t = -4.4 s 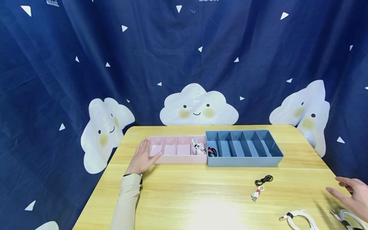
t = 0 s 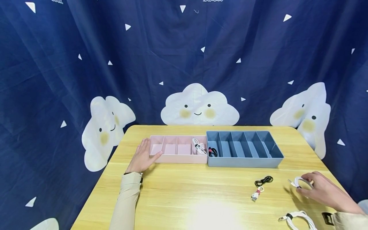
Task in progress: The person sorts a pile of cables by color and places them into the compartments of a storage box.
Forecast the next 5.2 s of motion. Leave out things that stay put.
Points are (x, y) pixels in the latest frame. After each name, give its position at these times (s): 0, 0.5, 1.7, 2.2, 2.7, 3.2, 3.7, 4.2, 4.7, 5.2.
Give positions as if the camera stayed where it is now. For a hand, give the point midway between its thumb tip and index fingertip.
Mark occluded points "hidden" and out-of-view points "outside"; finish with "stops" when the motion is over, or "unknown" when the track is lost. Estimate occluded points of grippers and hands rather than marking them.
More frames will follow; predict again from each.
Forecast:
coiled white cable: (301, 184) (294, 178) (276, 167) (269, 162) (263, 159) (257, 156) (252, 153) (246, 151) (241, 147) (236, 145)
right hand: (299, 187) (291, 180) (274, 170) (268, 166) (261, 161) (255, 158) (250, 155) (245, 153) (239, 150) (235, 146)

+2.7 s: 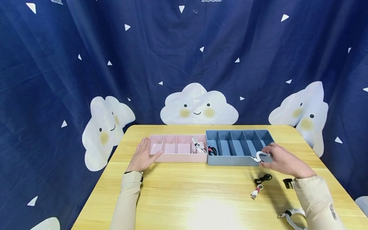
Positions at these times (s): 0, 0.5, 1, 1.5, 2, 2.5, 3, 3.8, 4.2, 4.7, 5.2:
coiled white cable: (262, 157) (256, 154) (251, 152) (246, 149) (240, 146) (235, 143) (229, 141) (220, 138) (214, 137) (208, 135) (203, 135)
right hand: (260, 160) (254, 156) (249, 153) (244, 151) (239, 149) (234, 145) (228, 144) (218, 140) (213, 139) (206, 138) (201, 137)

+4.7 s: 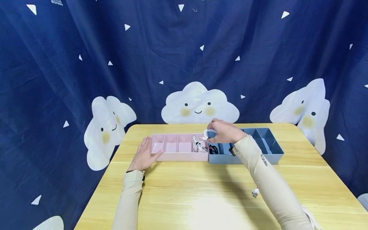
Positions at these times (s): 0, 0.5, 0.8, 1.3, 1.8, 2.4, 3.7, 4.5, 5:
coiled white cable: (209, 134) (203, 134) (200, 134) (195, 134) (191, 135) (188, 136) (185, 137) stops
right hand: (206, 136) (201, 136) (199, 135) (193, 136) (189, 137) (186, 138) (183, 139) stops

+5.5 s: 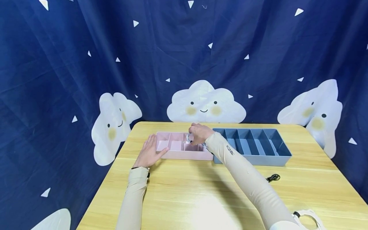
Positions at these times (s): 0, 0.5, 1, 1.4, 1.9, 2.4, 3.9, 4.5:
right hand: (190, 141) (189, 140) (189, 141) (189, 142) (189, 142) (190, 143) (203, 136) (216, 137)

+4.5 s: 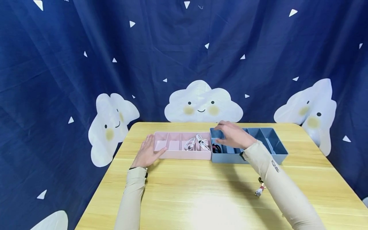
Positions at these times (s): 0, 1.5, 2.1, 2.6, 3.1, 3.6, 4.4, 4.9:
right hand: (213, 136) (264, 152) (276, 164) (283, 174) (289, 184) (289, 191) (291, 206) (293, 216)

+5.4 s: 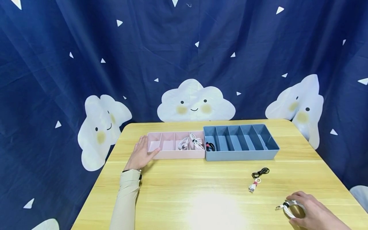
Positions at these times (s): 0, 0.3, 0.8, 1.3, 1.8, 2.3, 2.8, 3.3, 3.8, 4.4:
coiled white cable with black strap: (295, 210) (295, 210) (293, 207) (292, 203) (291, 197) (289, 191) (286, 185) (281, 180) (274, 173) (265, 165)
right hand: (288, 213) (287, 213) (286, 210) (286, 205) (285, 200) (283, 194) (281, 188) (276, 182) (268, 175) (259, 168)

